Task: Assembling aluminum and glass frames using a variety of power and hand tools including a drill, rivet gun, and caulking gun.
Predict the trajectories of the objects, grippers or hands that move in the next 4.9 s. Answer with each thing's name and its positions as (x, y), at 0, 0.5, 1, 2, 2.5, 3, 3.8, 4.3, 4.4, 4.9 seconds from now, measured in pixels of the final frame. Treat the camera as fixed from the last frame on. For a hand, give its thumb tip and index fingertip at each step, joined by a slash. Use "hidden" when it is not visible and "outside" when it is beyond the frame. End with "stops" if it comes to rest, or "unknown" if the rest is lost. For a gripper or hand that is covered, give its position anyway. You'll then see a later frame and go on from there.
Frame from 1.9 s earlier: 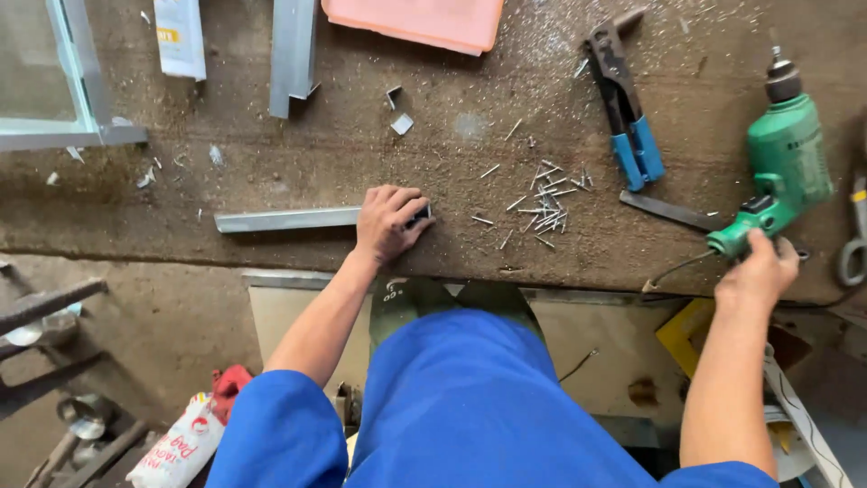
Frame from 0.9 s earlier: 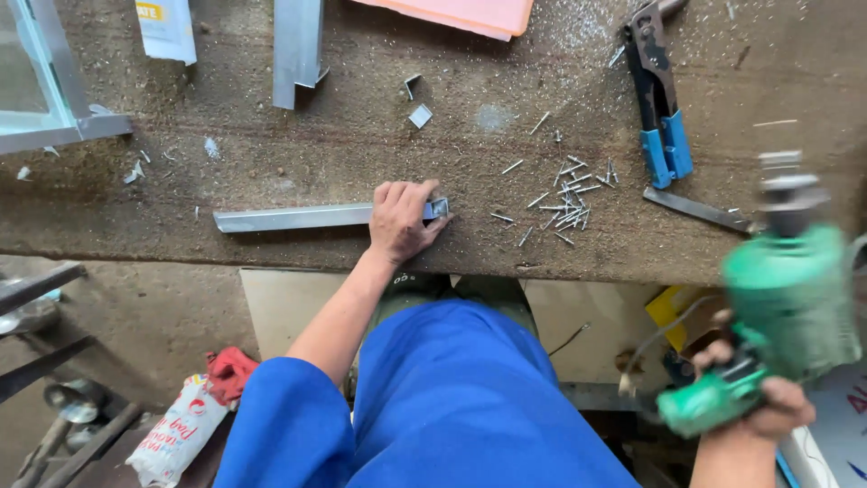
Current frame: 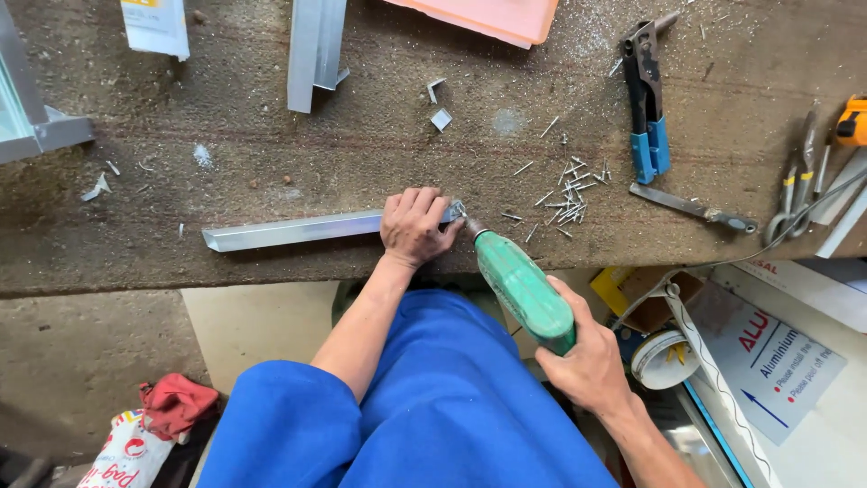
green electric drill: (522, 287) (506, 290) (500, 282) (516, 273) (732, 185) (754, 141) stops
short mitred aluminum tube: (329, 226) (329, 227) (328, 226) (336, 224) (333, 229) (421, 292) (438, 398) (450, 419) (455, 418) (565, 341)
blue-handled rivet gun: (646, 100) (646, 100) (646, 100) (646, 100) (646, 100) (649, 88) (531, 253) (569, 261) (576, 261) (626, 265)
small aluminum angle bracket: (457, 209) (456, 209) (457, 207) (461, 208) (448, 210) (494, 201) (514, 291) (554, 301) (560, 301) (593, 305)
silver blind rivet: hidden hidden hidden hidden hidden hidden hidden (607, 165) (614, 166) (681, 159)
left hand: (468, 215)/(447, 202) (452, 205)/(443, 209) (448, 196)/(441, 211) (470, 202)/(448, 208) (438, 223)/(435, 190) (493, 257)/(464, 244) (510, 345)/(492, 336) (542, 355)/(519, 345) (546, 353)/(524, 349) (580, 356)/(559, 359)
right hand: (547, 354)/(553, 279) (525, 350)/(534, 279) (520, 345)/(526, 270) (541, 337)/(530, 252) (725, 224)/(732, 217) (612, 135)/(674, 92) (537, 113)/(557, 119) (618, 157)/(610, 158) (628, 158)/(619, 159) (575, 256)/(618, 131)

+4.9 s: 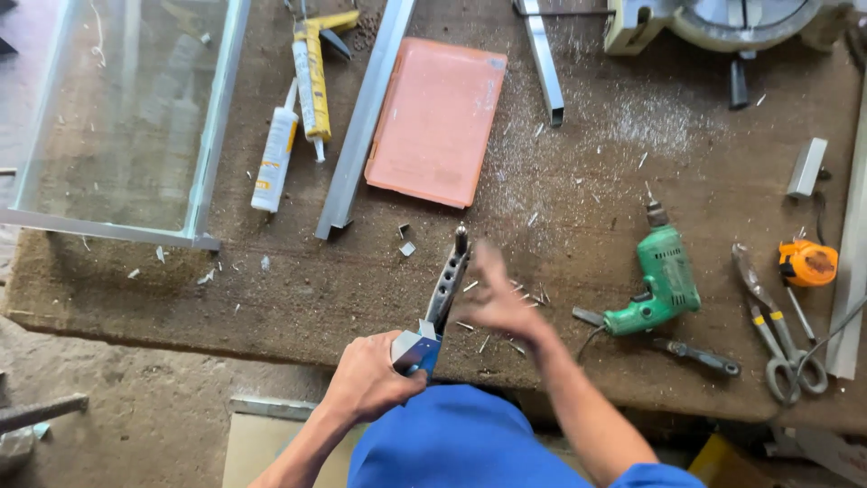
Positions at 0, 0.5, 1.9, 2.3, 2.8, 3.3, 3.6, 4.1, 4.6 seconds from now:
short mitred aluminum tube: (404, 355) (325, 368) (289, 393) (274, 350) (237, 361) (185, 355) (158, 360) (190, 360) (139, 333)
blue-handled rivet gun: (444, 298) (486, 269) (410, 297) (347, 269) (286, 282) (214, 280) (170, 289) (228, 282) (407, 299)
small aluminum angle bracket: (427, 329) (364, 238) (348, 194) hidden hidden hidden hidden hidden (135, 203)
left hand: (418, 373)/(399, 370) (366, 262)/(373, 283) (343, 245)/(322, 228) (281, 232)/(267, 230) (241, 232)/(225, 222) (159, 231)/(149, 225) (140, 232)/(123, 221) (185, 245)/(180, 224) (121, 223)/(150, 251)
right hand: (451, 320)/(478, 237) (473, 265)/(452, 229) (390, 302)/(380, 301) (398, 316)/(349, 257) (271, 316)/(283, 293) (261, 329)/(218, 283) (209, 339)/(176, 277) (213, 284)/(230, 292) (385, 296)/(402, 304)

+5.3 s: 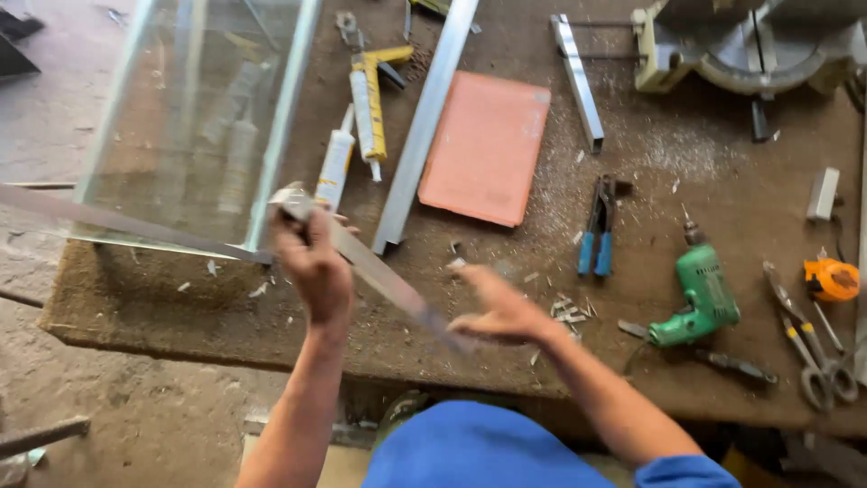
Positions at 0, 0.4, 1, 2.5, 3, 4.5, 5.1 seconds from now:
green electric drill: (703, 291) (703, 291) (703, 291) (684, 335) (543, 432) (530, 406) (514, 423)
short mitred aluminum tube: (379, 275) (376, 332) (397, 312) (398, 306) (457, 323) (412, 334) (403, 338)
small aluminum angle bracket: (286, 198) (288, 330) (317, 309) (324, 300) hidden hidden hidden
small aluminum angle bracket: (460, 262) (460, 262) (460, 262) (482, 301) (489, 297) (484, 313) (482, 318)
left hand: (314, 214)/(313, 202) (298, 306)/(285, 368) (447, 276)/(435, 253) (491, 300)/(466, 285) (466, 331)/(457, 298) (492, 326)/(484, 304) (480, 323)/(481, 310)
right hand: (446, 331)/(450, 266) (457, 343)/(450, 320) (550, 323)/(560, 303) (692, 372)/(678, 345) (535, 461)/(571, 459) (524, 440)/(554, 418) (501, 467)/(540, 435)

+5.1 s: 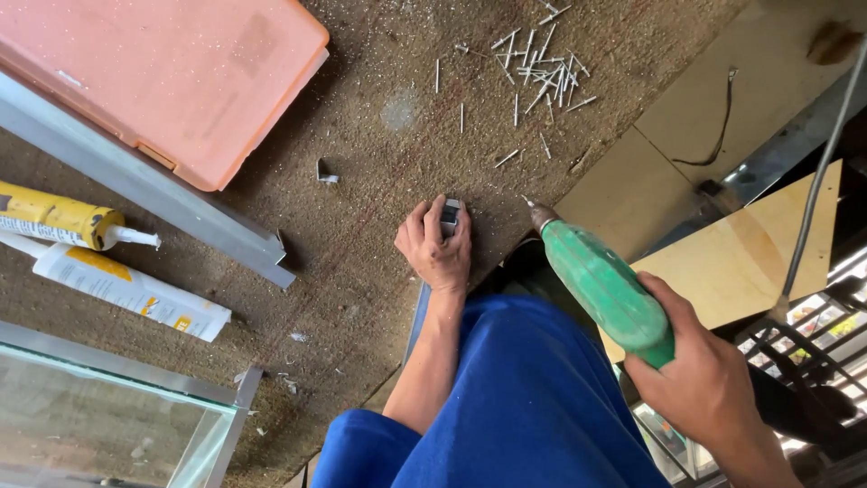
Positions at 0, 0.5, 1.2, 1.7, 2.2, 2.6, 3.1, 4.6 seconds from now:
green electric drill: (606, 291) (542, 321) (509, 301) (484, 303) (485, 304) (488, 303) (486, 304) (509, 273)
right hand: (639, 361)/(644, 277) (574, 391)/(586, 308) (553, 363)/(553, 290) (536, 361)/(519, 292) (536, 345)/(511, 290) (542, 333)/(512, 286) (539, 335)/(506, 288) (555, 327)/(535, 235)

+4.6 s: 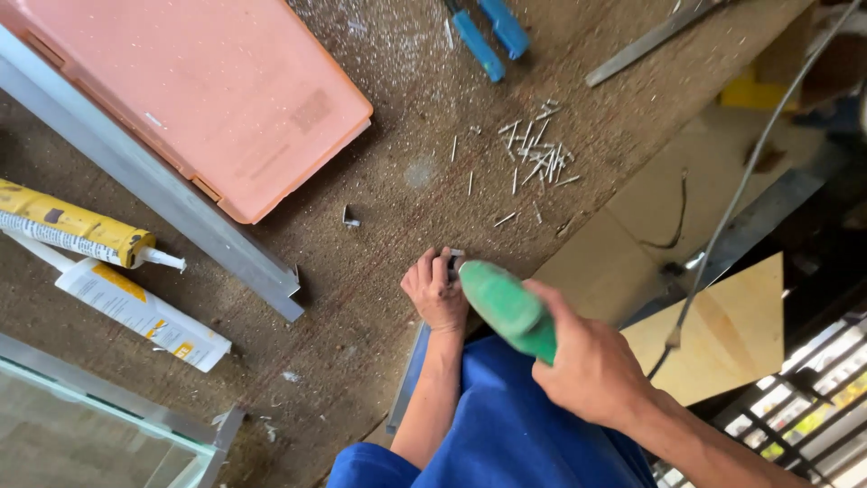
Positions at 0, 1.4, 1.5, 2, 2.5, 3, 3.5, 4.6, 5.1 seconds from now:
green electric drill: (508, 309) outside stops
short mitred aluminum tube: (417, 352) (385, 328) (368, 318) (364, 322) stops
blue-handled rivet gun: (484, 30) outside outside (487, 312) (589, 327) (610, 344) (623, 240) (653, 182) (653, 179)
silver blind rivet: hidden hidden hidden hidden (503, 205) (511, 199) (474, 200) (524, 142) (532, 138)
left hand: (453, 256)/(450, 256) (444, 269)/(431, 235) (442, 269)/(435, 237) (501, 272)/(474, 274) (594, 312)/(515, 262) (611, 316)/(530, 257) (629, 236)/(529, 225) (470, 257)/(458, 243) (468, 264)/(460, 250)
right hand: (544, 364)/(528, 283) (462, 70)/outside (485, 54)/outside (505, 146)/(503, 127) (494, 187)/(488, 179) (520, 208)/(469, 179) (613, 183)/(571, 187) (653, 177)/(605, 157) (653, 174)/(606, 154)

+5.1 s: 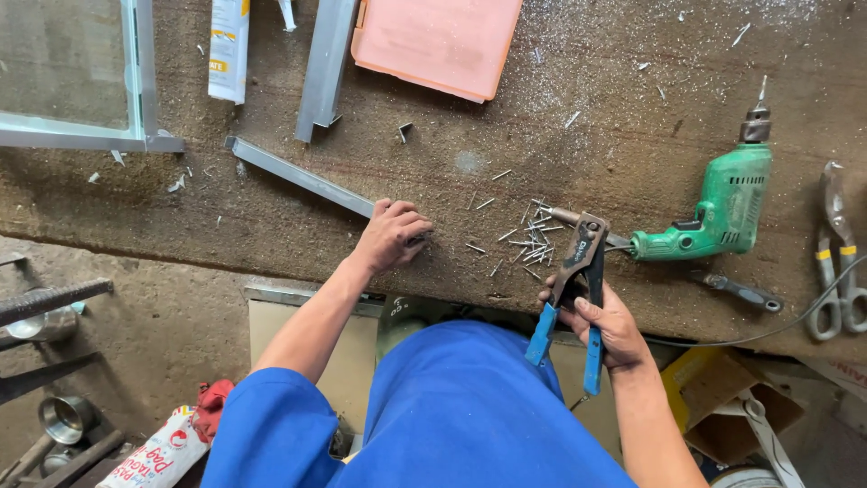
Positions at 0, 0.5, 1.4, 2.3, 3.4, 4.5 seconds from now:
short mitred aluminum tube: (327, 187) (324, 186) (320, 275) (108, 319) (142, 306) (199, 204)
blue-handled rivet gun: (576, 285) (576, 285) (542, 335) (322, 314) (191, 409) (295, 183)
small aluminum angle bracket: (421, 231) (416, 232) (291, 82) outside outside hidden
silver blind rivet: (545, 209) (544, 209) (452, 172) (113, 125) outside hidden
left hand: (423, 243)/(430, 228) (415, 243)/(424, 218) (273, 139)/(300, 123) outside outside (171, 160)/(138, 72)
right hand: (576, 302)/(568, 266) (576, 301)/(568, 264) (538, 412)/(505, 312) (316, 391)/(303, 272) outside/(165, 320) (294, 201)/(331, 197)

